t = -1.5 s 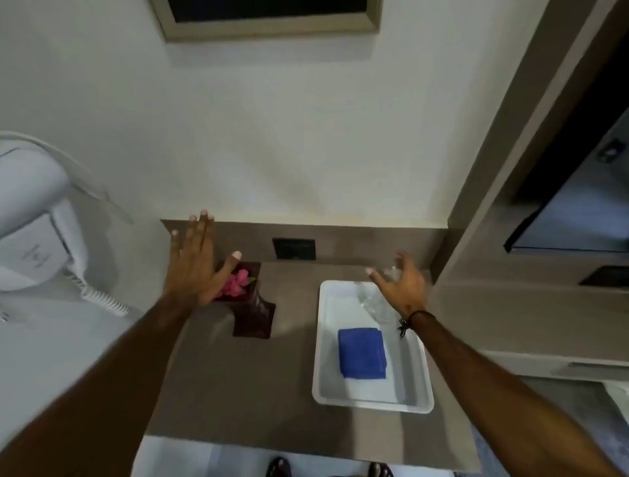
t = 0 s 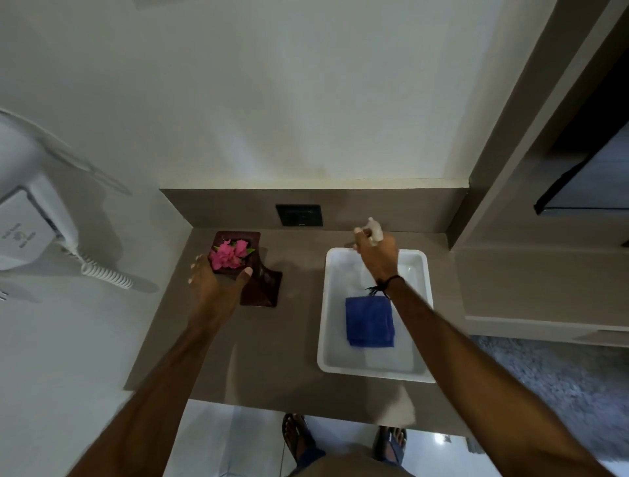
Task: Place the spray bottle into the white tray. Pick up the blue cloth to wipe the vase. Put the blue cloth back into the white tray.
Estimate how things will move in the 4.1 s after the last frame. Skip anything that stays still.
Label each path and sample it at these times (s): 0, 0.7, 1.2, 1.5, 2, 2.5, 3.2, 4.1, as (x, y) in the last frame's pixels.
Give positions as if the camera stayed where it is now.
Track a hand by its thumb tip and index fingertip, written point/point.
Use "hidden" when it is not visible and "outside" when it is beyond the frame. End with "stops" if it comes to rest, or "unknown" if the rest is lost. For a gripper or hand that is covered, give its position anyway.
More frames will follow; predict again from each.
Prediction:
clear spray bottle: (374, 251) (386, 259) stops
blue cloth: (370, 322) (367, 322) (317, 280) (269, 263) (271, 272) (276, 276) (275, 276) (293, 265)
left hand: (248, 269)/(201, 255) (250, 270)/(217, 261) (250, 271)/(223, 262) (252, 270)/(221, 258) (252, 270)/(218, 258) (252, 268)/(219, 257) (253, 267)/(212, 254) (249, 258)/(206, 239)
right hand: (360, 230)/(357, 233) (362, 326)/(388, 310) (317, 269)/(320, 274) (266, 271)/(269, 263) (272, 283)/(271, 280) (273, 292)/(276, 282) (273, 292)/(273, 286) (310, 264)/(300, 258)

